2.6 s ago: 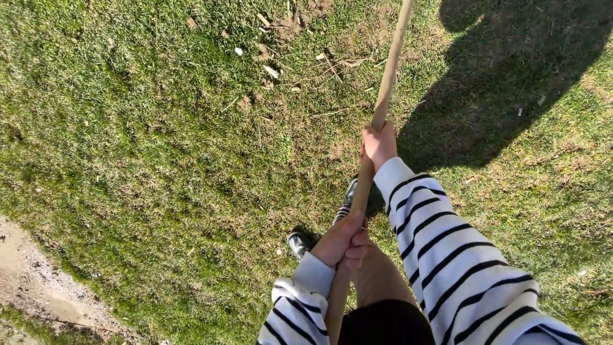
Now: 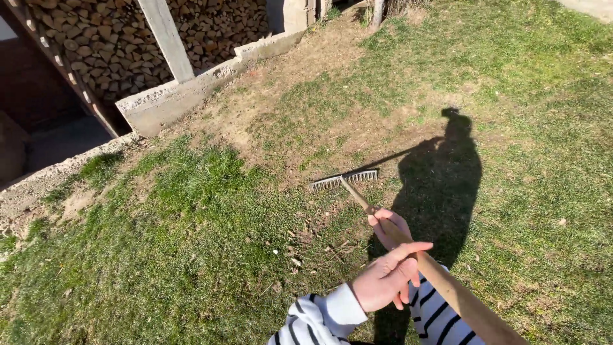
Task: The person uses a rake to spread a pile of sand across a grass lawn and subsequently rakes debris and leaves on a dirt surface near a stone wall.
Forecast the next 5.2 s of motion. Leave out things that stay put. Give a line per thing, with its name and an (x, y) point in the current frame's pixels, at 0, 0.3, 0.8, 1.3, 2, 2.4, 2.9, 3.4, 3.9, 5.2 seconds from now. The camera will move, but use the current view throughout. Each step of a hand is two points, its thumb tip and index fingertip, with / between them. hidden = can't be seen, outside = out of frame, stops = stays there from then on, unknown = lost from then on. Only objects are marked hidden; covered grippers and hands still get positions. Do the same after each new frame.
rake with wooden handle: (381, 220) (390, 215) (393, 201) (380, 190) (364, 129) (368, 141) (388, 174) (396, 173) (372, 151) (382, 207)
left hand: (413, 256)/(429, 243) (404, 253)/(415, 254) (397, 232)/(393, 215) (394, 204)/(389, 207) (374, 141)/(368, 147) (374, 171)/(375, 152) (393, 202)/(395, 192) (412, 196)/(405, 198) (382, 181)/(383, 172) (400, 232)/(395, 234)
right hand: (370, 216)/(377, 226) (412, 235)/(413, 234) (409, 227)/(409, 228) (394, 202)/(401, 210) (365, 131)/(367, 136) (374, 138)/(372, 147) (412, 170)/(411, 186) (445, 180)/(444, 196) (380, 152)/(380, 158) (443, 216)/(441, 238)

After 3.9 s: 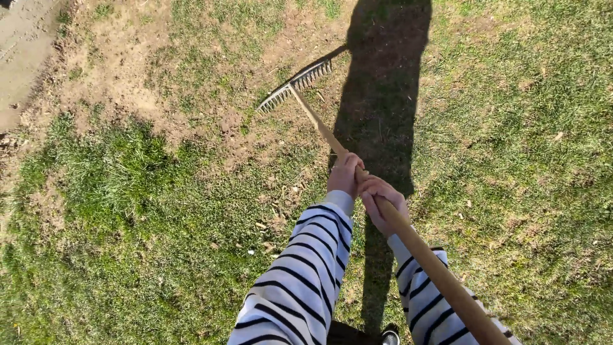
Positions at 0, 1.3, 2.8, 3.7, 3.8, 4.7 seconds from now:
rake with wooden handle: (343, 155) (387, 293) (305, 170) (390, 328) (377, 309) (337, 271)
left hand: (360, 177)/(361, 166) (405, 275)/(399, 279) (331, 186)/(328, 165) (410, 298)/(406, 303) (393, 281)/(385, 282) (364, 311)/(366, 305)
right hand: (363, 189)/(365, 197) outside (333, 215)/(334, 222) outside outside outside

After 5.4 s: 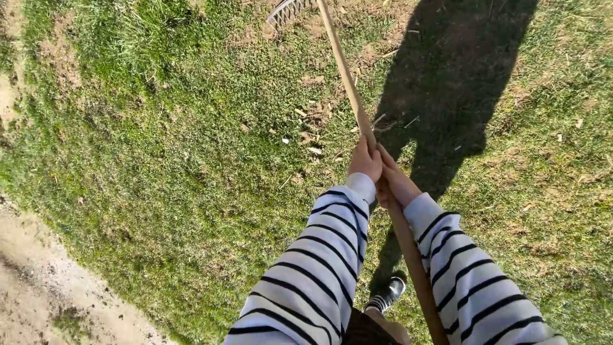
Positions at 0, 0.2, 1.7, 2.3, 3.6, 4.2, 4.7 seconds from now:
rake with wooden handle: (367, 134) (366, 152) (289, 208) (317, 241) (410, 156) (399, 214) (387, 303)
left hand: (379, 153)/(364, 138) (380, 166)/(360, 151) (296, 198)/(299, 204) (323, 233)/(318, 235) (417, 169)/(409, 169) (405, 215)/(394, 212) (391, 292)/(387, 295)
right hand: (376, 168)/(376, 150) (382, 199)/(383, 181) (312, 261)/(310, 237) (351, 309)/(345, 284) (421, 198)/(425, 176) (417, 297)/(417, 272) outside

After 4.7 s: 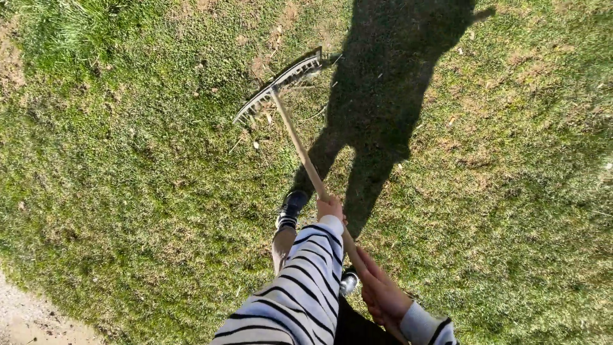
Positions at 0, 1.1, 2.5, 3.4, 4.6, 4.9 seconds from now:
rake with wooden handle: (321, 192) (344, 117) (360, 136) (337, 165) (364, 43) (374, 68)
left hand: (331, 195)/(329, 201) (352, 124)/(341, 138) (379, 144)/(366, 150) (352, 168)/(348, 169) (355, 65)/(365, 65) (362, 110)/(372, 110)
right hand: (362, 270)/(359, 249) (369, 171)/(367, 155) (403, 178)/(396, 159) (386, 206)/(374, 186) (371, 59)/(370, 46) (398, 100)/(393, 90)

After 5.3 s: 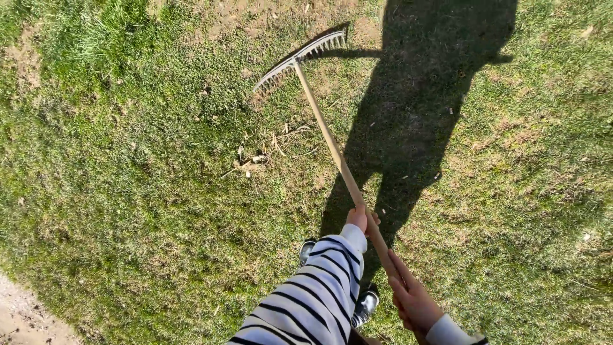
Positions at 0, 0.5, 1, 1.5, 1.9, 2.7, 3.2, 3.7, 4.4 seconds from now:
rake with wooden handle: (351, 187) (377, 135) (360, 160) (365, 198) (337, 206) (279, 275) (283, 259) (279, 203) (231, 296)
left hand: (359, 202)/(365, 207) (375, 183)/(382, 175) (358, 228)/(366, 207) (357, 249)/(366, 243) (328, 298)/(340, 292) (269, 343)/(266, 333) (285, 307)/(291, 301) (274, 274)/(287, 267) outside
right hand: (390, 276)/(389, 250) (386, 179)/(391, 159) (361, 178)/(367, 154) (365, 218)/(370, 193) (338, 213)/(346, 198) outside/(283, 334) (276, 318)/(286, 310) (282, 206)/(291, 187) (234, 302)/(249, 275)

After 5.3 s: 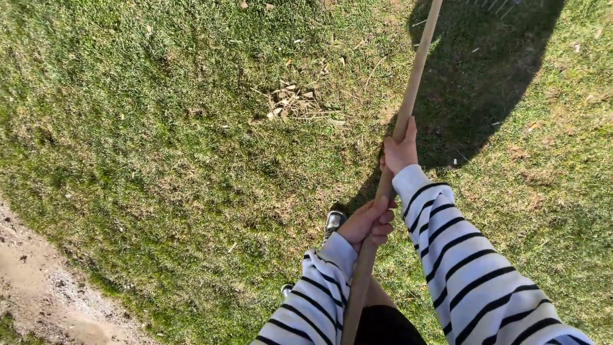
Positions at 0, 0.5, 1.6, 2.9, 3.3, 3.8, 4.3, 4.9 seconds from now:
rake with wooden handle: (399, 129) (335, 184) (295, 228) (346, 202) (303, 226) (345, 172) (395, 90) (268, 215)
left hand: (388, 197)/(394, 206) (332, 256)/(339, 265) (306, 303)/(306, 311) (353, 287)/(348, 289) (311, 310)/(310, 317) (346, 269)/(347, 266) (386, 149)/(392, 154) (273, 290)/(283, 296)
right hand: (389, 141)/(409, 121) (328, 197)/(345, 172) (293, 231)/(309, 204) (340, 212)/(357, 186) (304, 230)/(316, 205) (336, 178)/(358, 153) (390, 91)/(403, 82) (261, 224)/(279, 195)

